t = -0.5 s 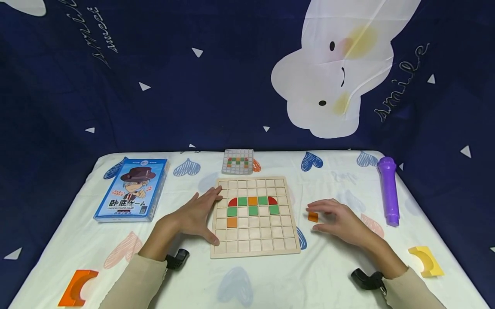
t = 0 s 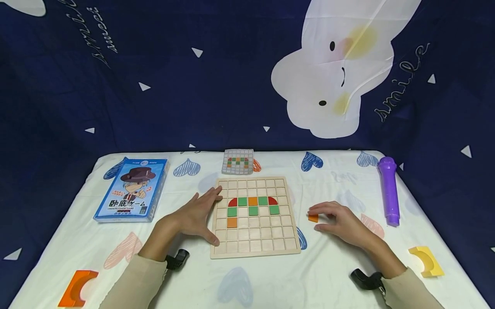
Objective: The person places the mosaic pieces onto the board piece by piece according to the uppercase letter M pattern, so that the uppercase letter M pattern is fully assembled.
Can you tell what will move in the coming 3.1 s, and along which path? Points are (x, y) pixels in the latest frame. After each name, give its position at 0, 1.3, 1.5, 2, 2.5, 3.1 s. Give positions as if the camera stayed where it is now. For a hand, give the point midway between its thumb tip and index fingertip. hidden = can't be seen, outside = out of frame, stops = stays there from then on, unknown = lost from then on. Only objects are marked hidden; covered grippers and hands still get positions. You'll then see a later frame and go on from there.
orange square mosaic piece: (313, 217) (308, 214) (302, 216) (285, 218) (277, 220) hidden
right hand: (306, 221) (301, 216) (296, 218) (280, 221) (271, 224) unknown

